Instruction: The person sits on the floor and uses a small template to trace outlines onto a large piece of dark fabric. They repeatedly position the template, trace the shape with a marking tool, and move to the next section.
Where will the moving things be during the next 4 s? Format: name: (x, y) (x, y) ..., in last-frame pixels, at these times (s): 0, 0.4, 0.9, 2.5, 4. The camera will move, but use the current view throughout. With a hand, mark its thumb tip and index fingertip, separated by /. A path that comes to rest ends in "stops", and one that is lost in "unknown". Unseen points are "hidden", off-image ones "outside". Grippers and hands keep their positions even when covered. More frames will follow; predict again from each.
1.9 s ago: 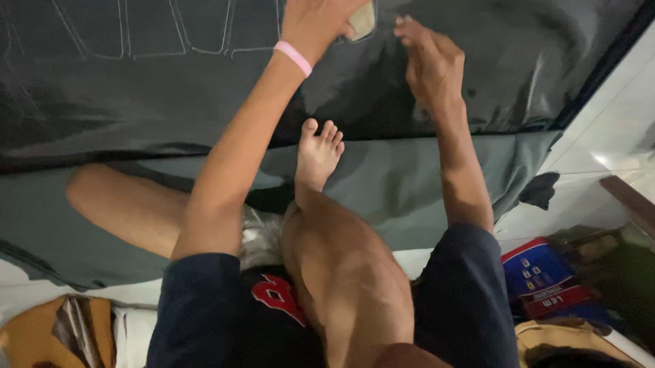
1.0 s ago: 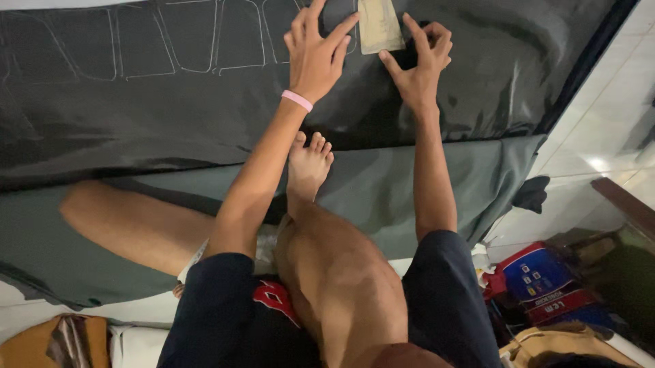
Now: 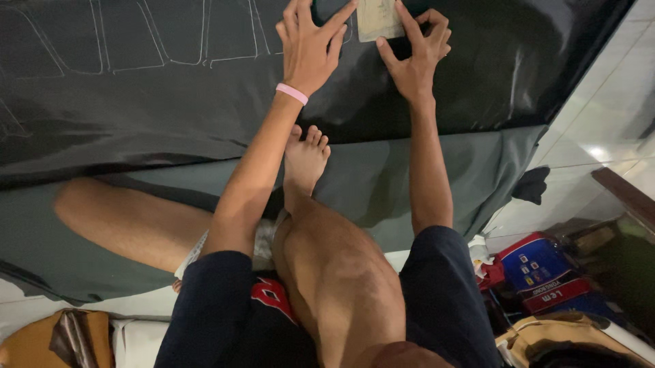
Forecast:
beige cardboard template: (379, 15) (377, 14) (364, 14) (385, 33) (395, 14)
left hand: (340, 28)/(353, 5) (343, 28)/(352, 2) (362, 36)/(379, 8) (369, 27)/(387, 6) (364, 47)/(374, 17)
right hand: (377, 41)/(401, 7) (376, 40)/(399, 8) (408, 22)/(408, 1) (427, 63)/(416, 54) (401, 47)/(424, 1)

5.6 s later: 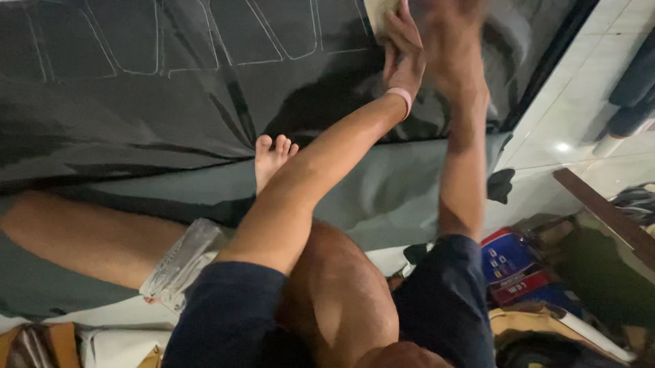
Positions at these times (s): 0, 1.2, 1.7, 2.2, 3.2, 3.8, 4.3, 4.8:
beige cardboard template: (380, 12) (383, 18) (377, 19) (389, 21) (421, 27) (408, 20) (445, 19) (445, 23)
left hand: (385, 33)/(401, 8) (394, 37)/(411, 13) (393, 39)/(414, 23) (409, 38)/(412, 13) (413, 13)/(409, 16) (399, 28)/(396, 18) (428, 22)/(414, 1) (411, 20)/(424, 5)

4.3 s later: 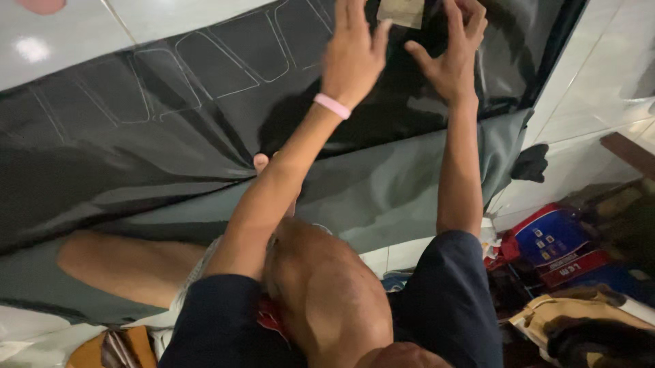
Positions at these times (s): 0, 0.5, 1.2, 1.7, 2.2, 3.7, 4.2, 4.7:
beige cardboard template: (401, 10) (405, 13) (407, 13) (407, 13) hidden (419, 10) hidden hidden
left hand: (383, 17)/outside (367, 18)/(376, 1) (364, 20)/outside (362, 18)/outside (401, 21)/outside (412, 12)/(408, 3) unknown
right hand: (412, 46)/(446, 1) (426, 24)/(437, 1) (427, 31)/outside (424, 29)/outside (440, 9)/(454, 2) (467, 38)/(453, 33) (451, 33)/(441, 34) (432, 97)/(433, 92)

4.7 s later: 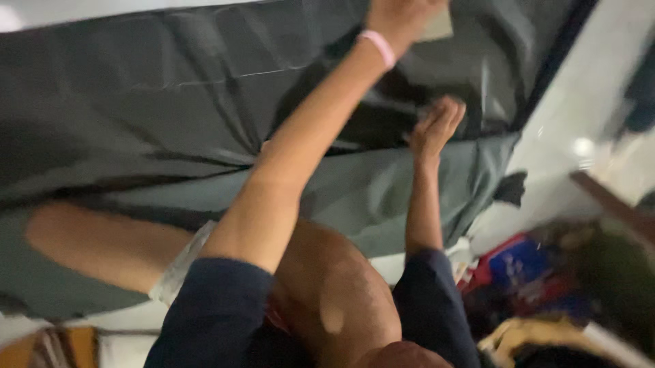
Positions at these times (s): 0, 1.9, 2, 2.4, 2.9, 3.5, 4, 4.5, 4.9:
small pink template: hidden hidden (97, 13) (83, 118) stops
right hand: (440, 101)/(441, 97) (406, 98)/(415, 96) (407, 95)/(415, 93) (409, 88)/(420, 84) (407, 83)/(419, 78) (403, 82)/(415, 76) (406, 85)/(415, 78) (406, 87)/(414, 81) (403, 83)/(416, 74)

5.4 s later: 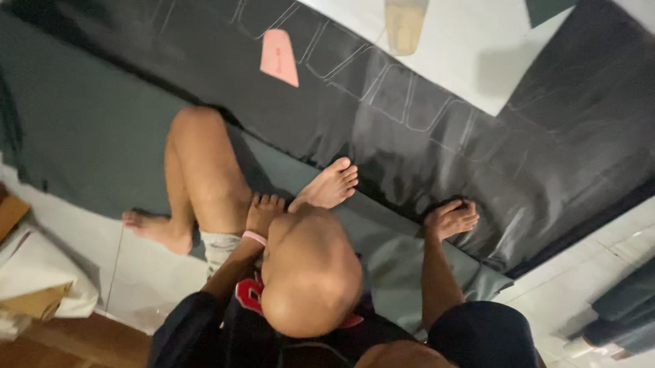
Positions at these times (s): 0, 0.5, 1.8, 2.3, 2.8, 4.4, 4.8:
left hand: (279, 208)/(276, 204) (226, 270)/(219, 241) (296, 110)/(306, 96) (294, 111)/(303, 95) (293, 108)/(303, 93) (303, 108)/(316, 93) (271, 105)/(279, 103)

